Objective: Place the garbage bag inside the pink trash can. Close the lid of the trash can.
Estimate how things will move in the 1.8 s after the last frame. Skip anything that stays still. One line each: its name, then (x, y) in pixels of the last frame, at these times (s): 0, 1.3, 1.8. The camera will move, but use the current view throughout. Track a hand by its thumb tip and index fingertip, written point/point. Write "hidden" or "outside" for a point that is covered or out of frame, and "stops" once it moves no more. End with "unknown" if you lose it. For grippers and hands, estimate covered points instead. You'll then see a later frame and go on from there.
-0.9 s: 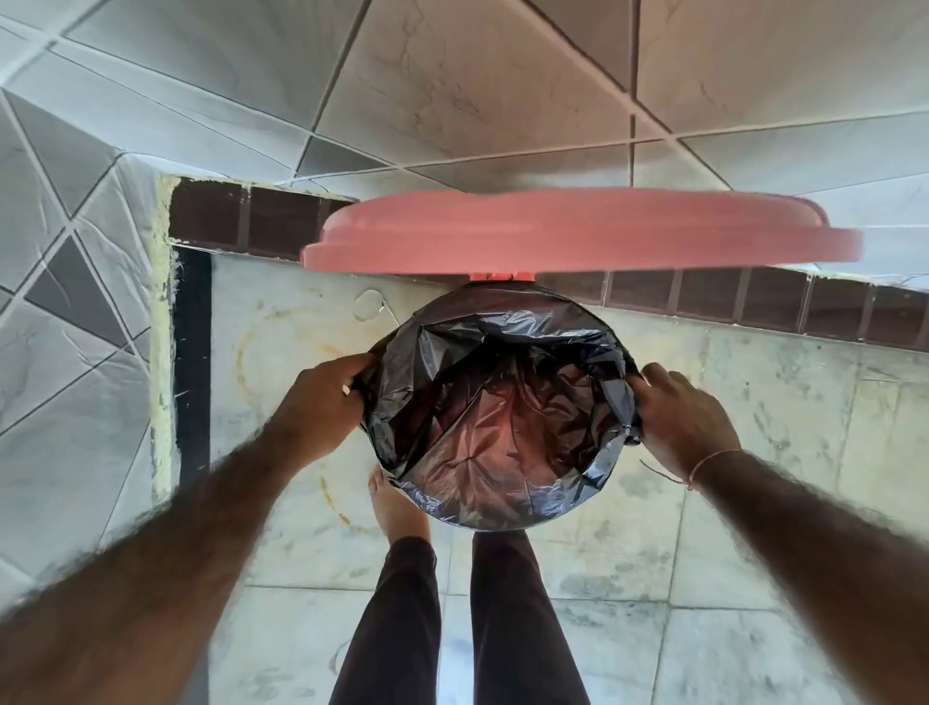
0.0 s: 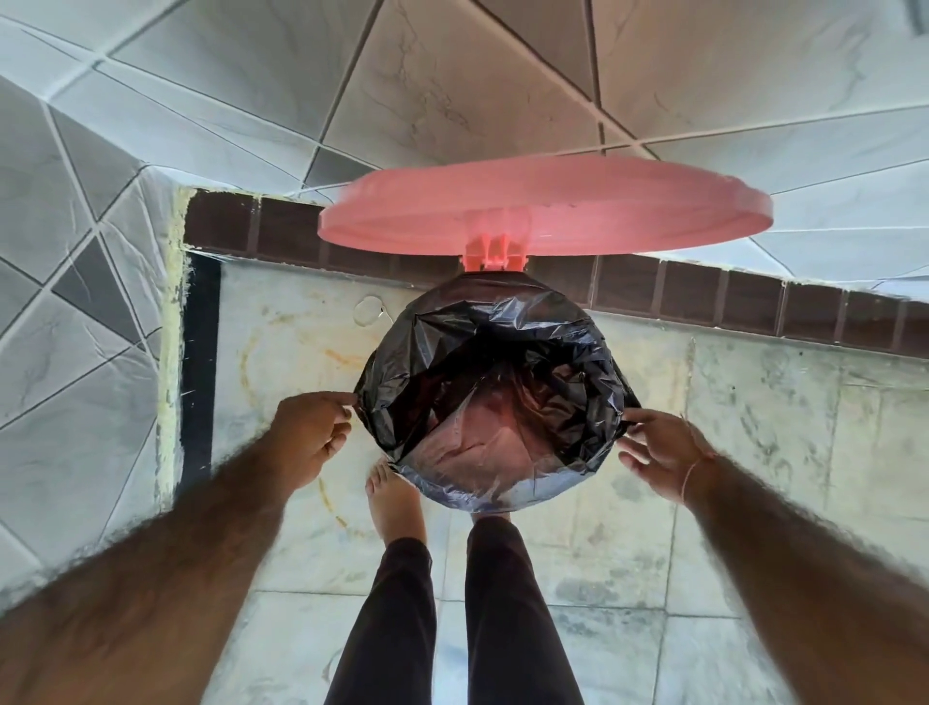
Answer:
pink trash can lid: (546, 205) (521, 215) (494, 402)
left hand: (340, 423)/(359, 406) (322, 183)/(338, 210) (361, 339)/(368, 329)
right hand: (637, 436)/(615, 420) (698, 206)/(665, 238) (642, 347)/(631, 356)

